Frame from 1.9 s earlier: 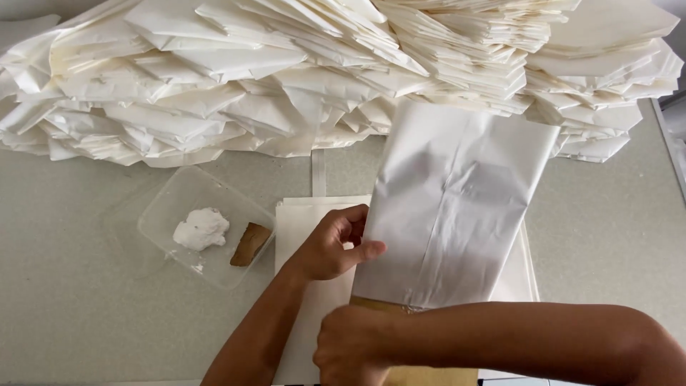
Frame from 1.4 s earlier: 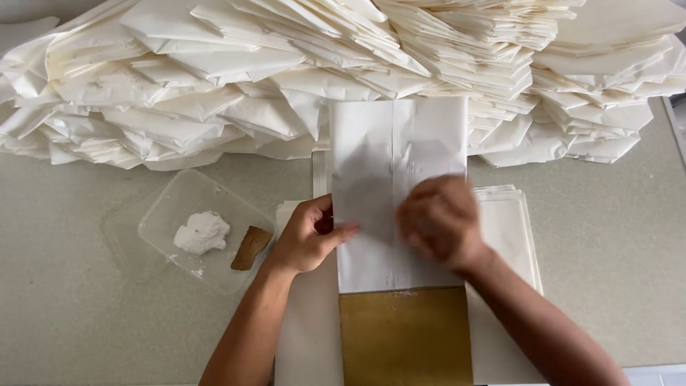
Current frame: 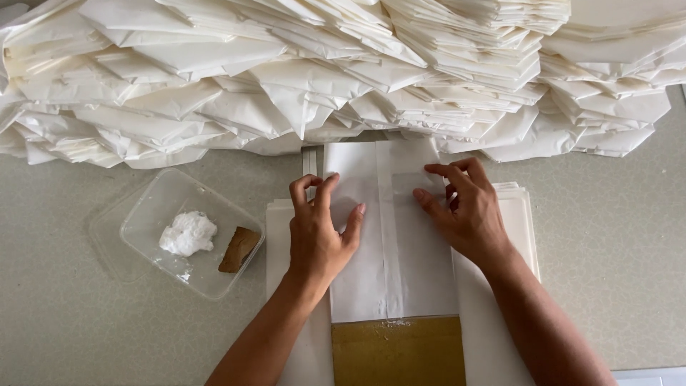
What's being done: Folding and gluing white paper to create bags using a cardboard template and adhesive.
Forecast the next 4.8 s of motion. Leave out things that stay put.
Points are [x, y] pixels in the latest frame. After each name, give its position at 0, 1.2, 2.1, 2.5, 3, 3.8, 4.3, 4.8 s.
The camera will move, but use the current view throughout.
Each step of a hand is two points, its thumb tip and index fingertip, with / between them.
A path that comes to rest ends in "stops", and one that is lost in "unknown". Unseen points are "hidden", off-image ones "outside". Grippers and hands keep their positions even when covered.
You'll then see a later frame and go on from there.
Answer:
left hand: [360, 208]/[337, 180] [361, 211]/[337, 182] [359, 212]/[346, 194] [358, 210]/[345, 193] [362, 207]/[351, 191] [360, 214]/[364, 210] [368, 226]/[372, 229] [377, 243]/[375, 247]
right hand: [416, 190]/[429, 171] [418, 195]/[438, 186] [404, 200]/[429, 177] [405, 197]/[427, 177] [413, 197]/[416, 187] [422, 206]/[416, 204] [417, 223]/[414, 226] [410, 232]/[409, 236]

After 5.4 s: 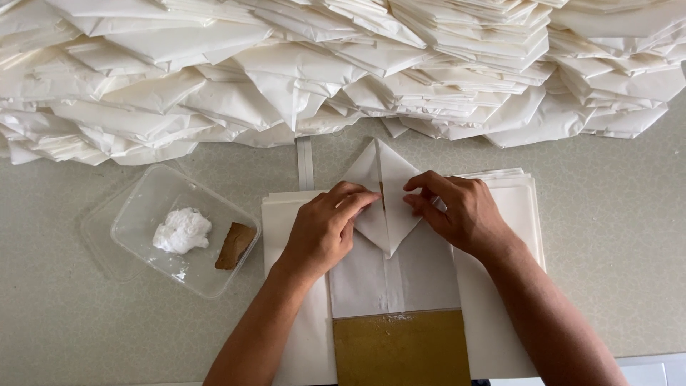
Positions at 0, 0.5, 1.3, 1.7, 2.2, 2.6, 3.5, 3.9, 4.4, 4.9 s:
left hand: [358, 207]/[378, 197] [354, 226]/[404, 190] [357, 230]/[396, 209] [357, 230]/[395, 210] [366, 231]/[395, 210] [367, 230]/[394, 210] [366, 233]/[373, 194] [320, 207]/[336, 191] [327, 219]/[357, 206] [355, 237]/[385, 235]
right hand: [410, 199]/[406, 191] [407, 212]/[410, 198] [414, 224]/[422, 215] [407, 232]/[416, 224] [404, 225]/[416, 218] [400, 231]/[413, 225] [389, 204]/[377, 195] [389, 204]/[372, 193] [390, 206]/[375, 194] [390, 208]/[382, 199]

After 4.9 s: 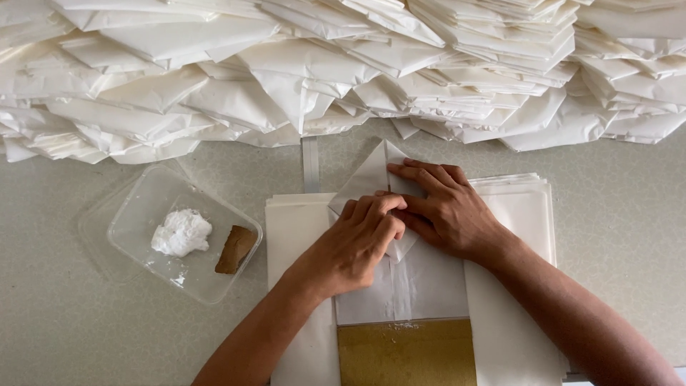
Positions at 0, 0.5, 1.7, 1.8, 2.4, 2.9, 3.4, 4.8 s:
left hand: [361, 242]/[393, 241] [369, 235]/[387, 232] [360, 205]/[362, 197] [359, 206]/[365, 191] [368, 223]/[404, 213] [366, 224]/[401, 215] [366, 226]/[400, 217] [382, 240]/[380, 256]
right hand: [398, 212]/[389, 202] [397, 211]/[390, 201] [419, 183]/[430, 172] [426, 176]/[436, 176] [444, 184]/[451, 181] [431, 172]/[435, 173] [404, 151]/[408, 158] [353, 207]/[338, 196]

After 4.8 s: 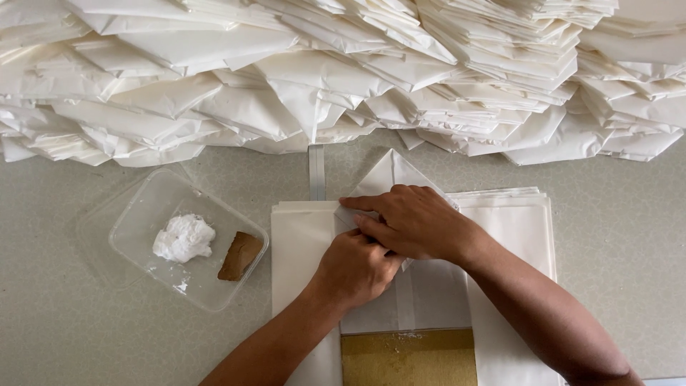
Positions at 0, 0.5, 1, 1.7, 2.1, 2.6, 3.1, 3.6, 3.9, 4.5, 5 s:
left hand: [388, 250]/[385, 266] [393, 247]/[408, 240] [393, 244]/[409, 237] [388, 242]/[398, 243] [389, 245]/[413, 220] [395, 246]/[412, 217] [391, 242]/[397, 221] [392, 243]/[397, 207] [392, 241]/[401, 218] stops
right hand: [362, 218]/[345, 205] [399, 181]/[383, 154] [411, 169]/[403, 147] [408, 170]/[405, 162] [397, 155]/[393, 149] [405, 170]/[401, 165] [409, 198]/[403, 201] [414, 200]/[406, 197] [413, 196]/[404, 193] [422, 205]/[414, 210] [443, 191]/[422, 205]

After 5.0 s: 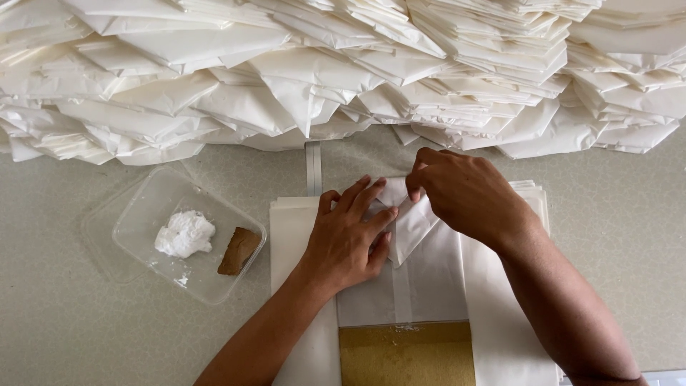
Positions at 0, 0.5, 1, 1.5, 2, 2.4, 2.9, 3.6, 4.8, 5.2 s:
white paper bag: [401, 252] [401, 252] [401, 252] [400, 249] [398, 283] [410, 232] [402, 229] [415, 217] [397, 253] [389, 256]
small brown glue spreader: [239, 251] [239, 251] [239, 251] [239, 251] [239, 251] [235, 254] [201, 247] [204, 231] [402, 222] [403, 242]
left hand: [388, 235]/[397, 215] [388, 237]/[397, 213] [380, 259]/[392, 218] [379, 254]/[390, 213] [399, 254]/[399, 206] [402, 243]/[390, 207] [396, 225]/[390, 208] [398, 204]/[392, 192] [374, 224]/[392, 206] [373, 225]/[391, 206]
right hand: [437, 184]/[418, 198] [422, 196]/[402, 184] [416, 223]/[397, 184] [438, 231]/[388, 169] [320, 249]/[301, 234] [253, 267]/[239, 273] [218, 248]/[208, 257] [195, 228]/[176, 225] [407, 237]/[398, 240] [398, 255]/[402, 262]

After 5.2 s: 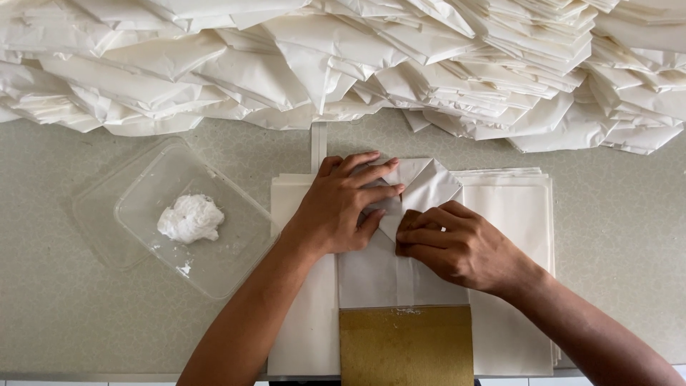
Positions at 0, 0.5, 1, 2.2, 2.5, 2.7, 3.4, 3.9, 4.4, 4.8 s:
white paper bag: [394, 244] [402, 242] [396, 240] [419, 227] [403, 235] [407, 234] stops
small brown glue spreader: [407, 232] [407, 212] [402, 240] [247, 244] stops
left hand: [380, 212]/[399, 193] [380, 213]/[400, 194] [378, 211]/[398, 196] [383, 206]/[384, 192] [367, 229]/[385, 207] [371, 224]/[378, 212] [377, 214]/[392, 195] [378, 213]/[381, 212] [390, 213]/[382, 214] [393, 206]/[387, 205]
right hand: [406, 244]/[409, 251] [410, 229]/[404, 236] [418, 238]/[403, 251] [278, 265]/[277, 270] [424, 189]/[413, 176] [443, 205]/[425, 175] [420, 222]/[417, 181] [429, 219]/[436, 209] [430, 213]/[435, 211] [428, 203]/[434, 204]

